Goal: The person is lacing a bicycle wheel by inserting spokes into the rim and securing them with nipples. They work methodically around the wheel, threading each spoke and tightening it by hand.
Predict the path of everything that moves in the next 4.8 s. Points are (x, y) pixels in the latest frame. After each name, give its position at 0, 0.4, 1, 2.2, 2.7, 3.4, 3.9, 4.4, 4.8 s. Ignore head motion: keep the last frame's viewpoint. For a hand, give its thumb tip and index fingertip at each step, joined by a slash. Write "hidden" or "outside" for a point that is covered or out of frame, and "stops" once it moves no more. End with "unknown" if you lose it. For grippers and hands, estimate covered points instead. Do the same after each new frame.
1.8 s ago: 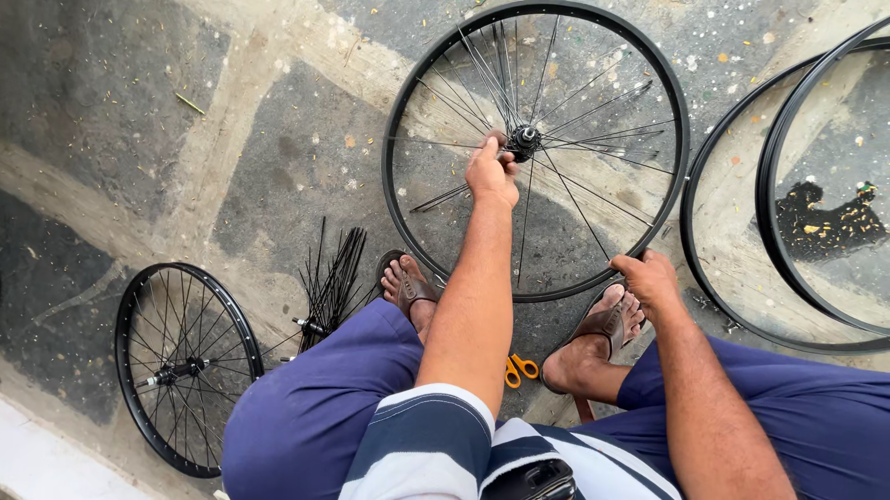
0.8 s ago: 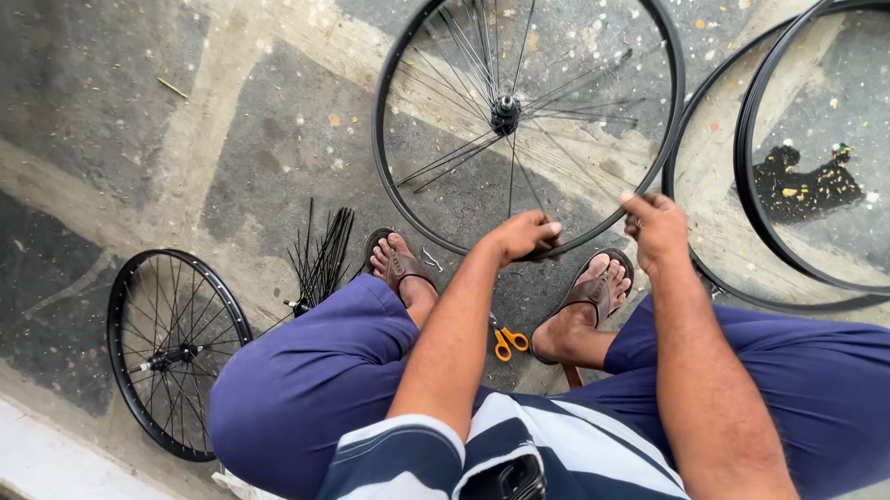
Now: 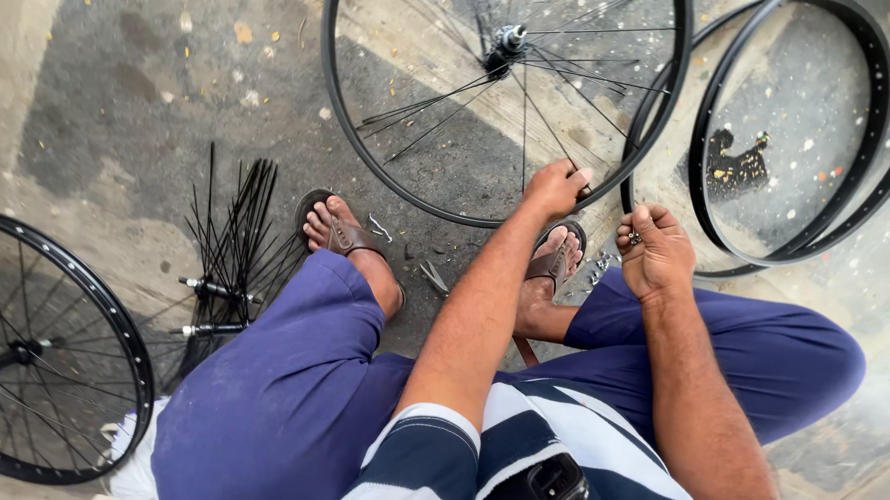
handful of silver spoke nipples: (634, 237) (625, 236) (618, 237) (611, 230) (610, 229) (611, 226) (611, 221) (610, 225) (618, 230)
left hand: (590, 173)/(581, 180) (596, 174)/(584, 179) (598, 173)/(591, 177) (602, 184)/(592, 183) stops
right hand: (641, 210)/(640, 209) (622, 214)/(624, 208) (615, 218)/(617, 210) (611, 209)/(615, 203) (612, 207)/(614, 203) (622, 192)/(609, 206) (621, 197)/(607, 202) (613, 208)/(611, 197) (618, 202)/(613, 201)

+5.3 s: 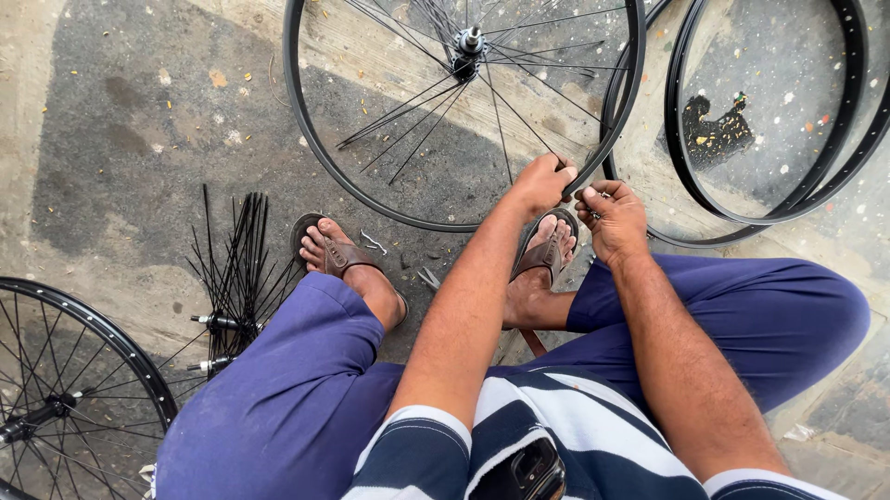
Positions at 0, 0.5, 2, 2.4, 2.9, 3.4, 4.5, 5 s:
handful of silver spoke nipples: (595, 214) (594, 208) hidden hidden hidden hidden (569, 221) (565, 206)
left hand: (578, 168)/(570, 173) (575, 169)/(564, 173) (548, 182)/(540, 175) (552, 178)/(542, 174) (552, 178)/(540, 176) (551, 178)/(542, 177) (556, 185)/(546, 183) (548, 183)/(538, 162)
right hand: (589, 189)/(593, 186) (587, 186)/(583, 179) (570, 209)/(572, 201) (563, 207)/(567, 199) (563, 207)/(567, 200) (560, 207)/(564, 199) (557, 202)/(559, 192) (581, 178)/(563, 184)

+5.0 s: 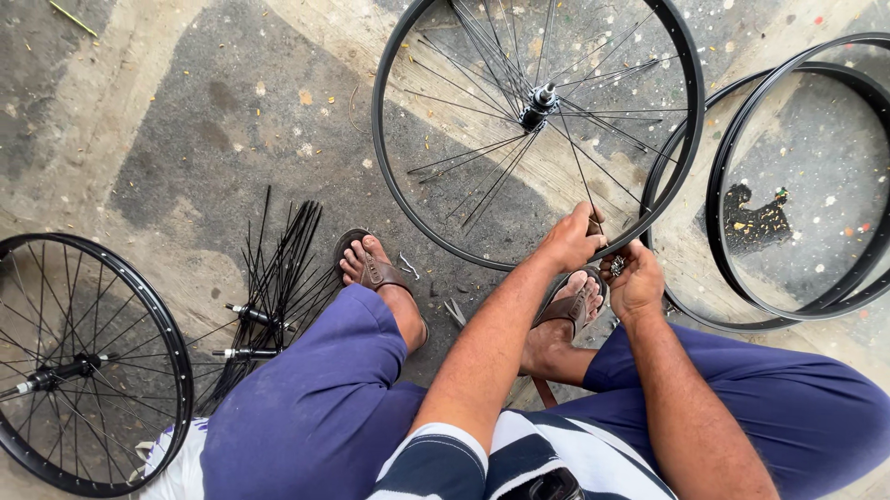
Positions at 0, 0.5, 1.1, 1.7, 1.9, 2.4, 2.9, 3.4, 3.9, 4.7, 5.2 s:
partly laced black bicycle wheel: (538, 108) (543, 110) (540, 109) (538, 109) (536, 109) (536, 112) (534, 112) (537, 111) (537, 111) (510, 121) (491, 158)
left hand: (604, 239)/(597, 219) (608, 242)/(595, 215) (606, 241)/(591, 216) (606, 237)/(584, 216) (603, 228)/(601, 223) (599, 240)/(595, 239) (606, 238)/(597, 234) (550, 171)/(530, 120) (503, 155)/(500, 139) (558, 165)/(555, 114) (521, 198)/(518, 183)
right hand: (636, 242)/(617, 244) (637, 228)/(615, 247) (634, 227)/(611, 250) (630, 227)/(609, 250) (626, 227)/(607, 253) (629, 228)/(610, 249) (630, 227)/(611, 245) (630, 227)/(615, 249) (628, 226)/(613, 249) (587, 242)/(587, 251) (600, 233)/(598, 239)

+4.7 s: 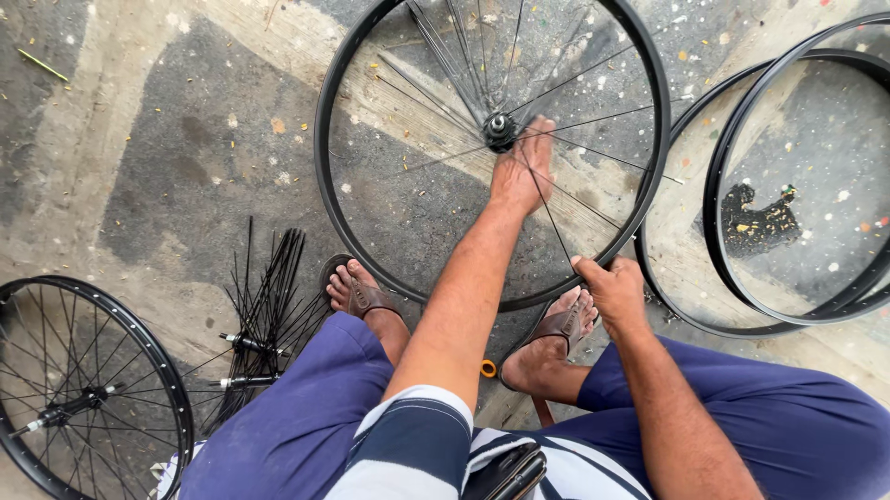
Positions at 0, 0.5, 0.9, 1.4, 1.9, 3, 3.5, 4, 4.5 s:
partly laced black bicycle wheel: (495, 135) (476, 175) (484, 171) (483, 169) (487, 166) (461, 167) (473, 164) (474, 166) (471, 172)
handful of silver spoke nipples: hidden hidden hidden hidden hidden (635, 316) (633, 301) (634, 303) (623, 296)
left hand: (551, 176)/(544, 122) (512, 212)/(509, 196) (491, 217)/(476, 206) (437, 177)/(436, 175) (421, 203)/(405, 200) (583, 244)/(583, 252) (593, 242)/(588, 246) (594, 244)/(593, 249) (594, 251)/(594, 255)
right hand: (579, 261)/(581, 269) (594, 249)/(594, 255) (600, 243)/(602, 256) (600, 242)/(605, 256) (602, 240)/(605, 253) (643, 294)/(638, 281) (653, 280)/(642, 282) (630, 278)/(632, 273) (620, 274)/(619, 267)

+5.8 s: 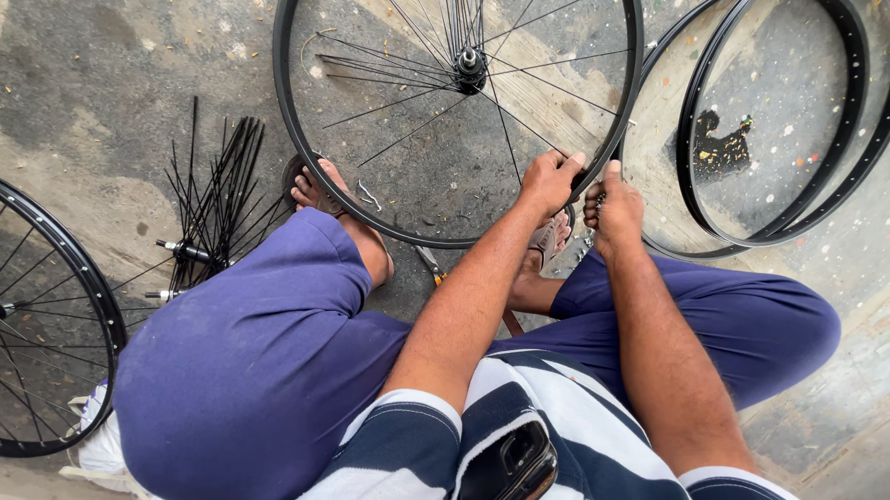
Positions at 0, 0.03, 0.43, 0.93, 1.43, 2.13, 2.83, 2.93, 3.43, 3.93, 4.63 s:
handful of silver spoke nipples: (599, 200) (600, 201) (599, 203) (599, 201) (595, 200) hidden hidden hidden (621, 207) (609, 210) (612, 211)
left hand: (582, 157)/(579, 169) (582, 157)/(578, 169) (586, 164)/(576, 167) (580, 157)/(570, 164) (580, 162)/(582, 162) (581, 159)/(576, 165) (532, 155)/(506, 134) (537, 176)/(525, 168) (569, 168)/(563, 164) (574, 164)/(567, 161) (576, 161)/(569, 159)
right hand: (616, 166)/(596, 191) (614, 167)/(597, 188) (609, 165)/(598, 184) (605, 174)/(596, 184) (594, 177)/(593, 173) (599, 180)/(600, 168) (595, 170)/(591, 163) (601, 166)/(598, 159) (624, 172)/(617, 176) (610, 188)/(612, 178) (603, 182)/(607, 179)

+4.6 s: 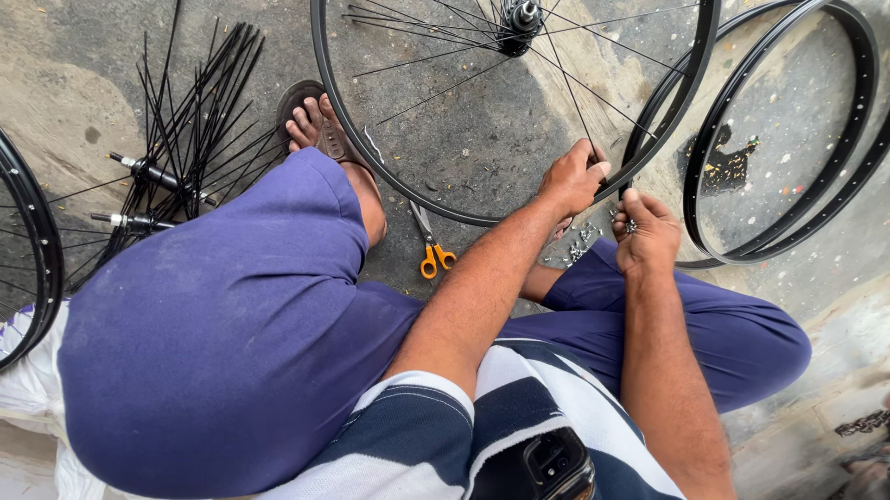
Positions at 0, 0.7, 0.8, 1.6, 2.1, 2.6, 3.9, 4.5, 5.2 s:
handful of silver spoke nipples: (630, 225) hidden hidden hidden hidden (596, 209) (595, 199) stops
left hand: (606, 167)/(597, 163) (600, 168)/(590, 163) (600, 167)/(590, 162) (593, 166)/(586, 162) (591, 174)/(575, 151) (585, 176)/(567, 149) (594, 179)/(584, 171) (599, 178)/(592, 165) (595, 172)/(589, 166)
right hand: (629, 193)/(632, 191) (602, 195)/(608, 188) (603, 195)/(608, 187) (597, 192)/(603, 186) (590, 193)/(588, 184) (601, 190)/(593, 184) (605, 167)/(593, 183) stops

